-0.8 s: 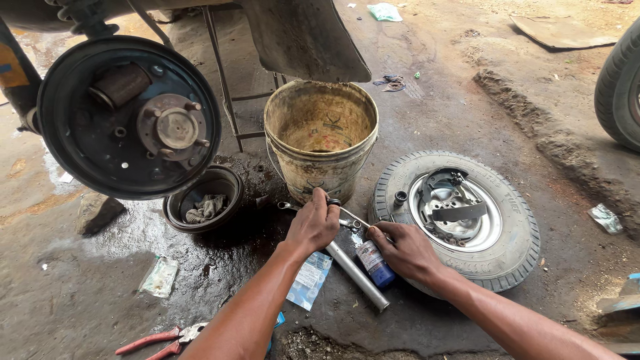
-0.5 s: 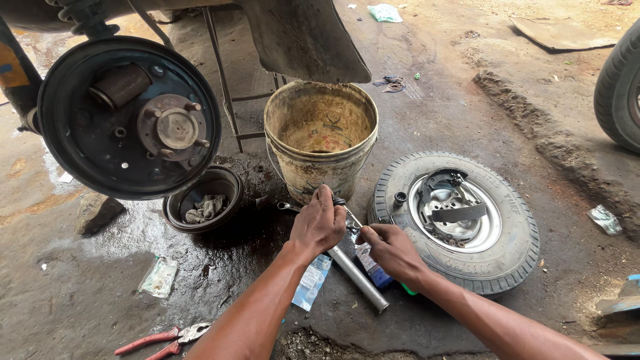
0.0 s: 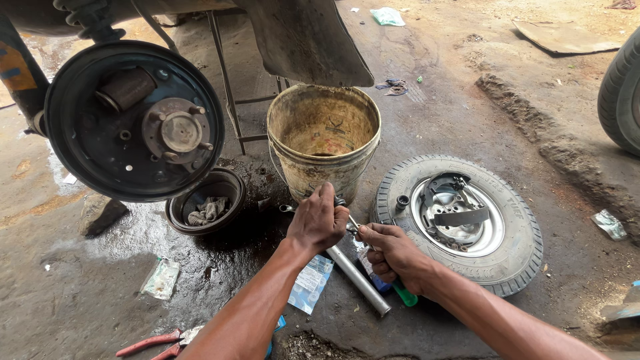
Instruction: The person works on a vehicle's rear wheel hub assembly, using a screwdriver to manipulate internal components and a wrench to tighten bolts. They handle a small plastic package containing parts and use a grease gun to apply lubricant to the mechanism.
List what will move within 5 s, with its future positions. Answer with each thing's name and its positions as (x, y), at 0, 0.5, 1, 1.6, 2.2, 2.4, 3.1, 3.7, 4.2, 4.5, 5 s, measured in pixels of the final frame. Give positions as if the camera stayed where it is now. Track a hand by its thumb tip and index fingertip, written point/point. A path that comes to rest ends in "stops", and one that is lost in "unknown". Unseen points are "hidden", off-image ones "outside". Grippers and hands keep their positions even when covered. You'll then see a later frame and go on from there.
green-handled screwdriver: (373, 250) (397, 243) (401, 224) (417, 195) (368, 206) (377, 196) (363, 207) (379, 212) (367, 217) (343, 232) (308, 318)
small metal piston with black rubber seal: (339, 202) hidden hidden (312, 234) (347, 221) (356, 212) (347, 215) (356, 219) (336, 222) (312, 235) (217, 241)
left hand: (336, 208)/(331, 203) (351, 213)/(344, 230) (352, 256)/(343, 256) (321, 223)/(313, 235) (346, 209)/(346, 220) (354, 205)/(351, 206) (340, 210)/(346, 215) (313, 208)/(317, 199) (323, 224)/(337, 207) (305, 236)/(313, 227) (218, 242)/(215, 243)
right hand: (360, 230)/(359, 242) (386, 236)/(391, 254) (387, 237)/(401, 237) (394, 204)/(409, 208) (355, 221)/(355, 218) (363, 207)/(361, 210) (362, 207)/(354, 214) (370, 218)/(361, 222) (348, 217)/(343, 221) (323, 230)/(316, 234) (273, 342)/(271, 326)

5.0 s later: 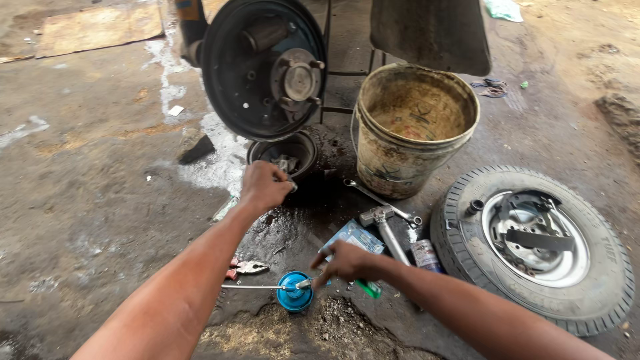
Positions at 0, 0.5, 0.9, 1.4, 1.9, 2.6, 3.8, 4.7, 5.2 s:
green-handled screwdriver: (350, 276) (357, 275) (418, 239) (430, 244) (431, 242) stops
small metal piston with black rubber seal: (290, 185) (244, 203) (284, 213) (310, 207) (315, 205) stops
blue pump oil can: (295, 292) (316, 287) (379, 251) (390, 258) (391, 258) (393, 256) stops
left hand: (291, 186)/(288, 186) (243, 203)/(240, 214) (281, 211)/(275, 222) (302, 205)/(298, 215) (308, 203)/(304, 213) (309, 201)/(306, 211) (308, 202)/(304, 213) (302, 201)/(305, 206) (304, 201)/(307, 205)
right hand: (316, 284)/(315, 272) (320, 280)/(323, 271) (389, 230)/(393, 248) (401, 236)/(401, 256) (401, 237)/(406, 257) stops

